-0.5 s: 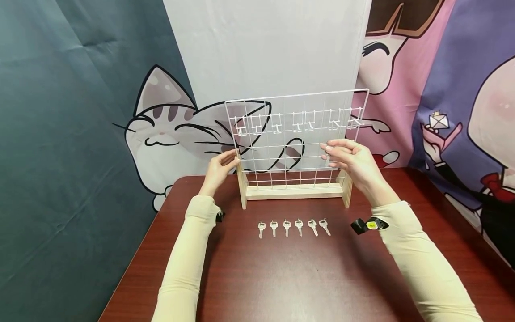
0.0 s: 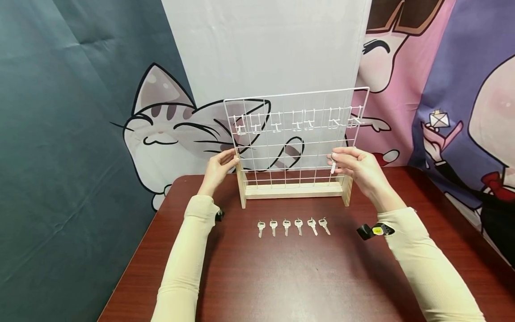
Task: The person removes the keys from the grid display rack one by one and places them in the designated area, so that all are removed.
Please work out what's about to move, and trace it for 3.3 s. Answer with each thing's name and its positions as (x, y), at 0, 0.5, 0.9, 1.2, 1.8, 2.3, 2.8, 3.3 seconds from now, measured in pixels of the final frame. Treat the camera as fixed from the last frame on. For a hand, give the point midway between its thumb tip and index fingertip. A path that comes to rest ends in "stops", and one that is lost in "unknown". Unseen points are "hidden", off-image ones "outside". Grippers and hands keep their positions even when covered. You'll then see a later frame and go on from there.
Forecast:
small silver key: (333, 165) (332, 185) (337, 200) (339, 213) (337, 222) stops
right hand: (334, 153) (332, 176) (336, 192) (337, 208) (334, 218) stops

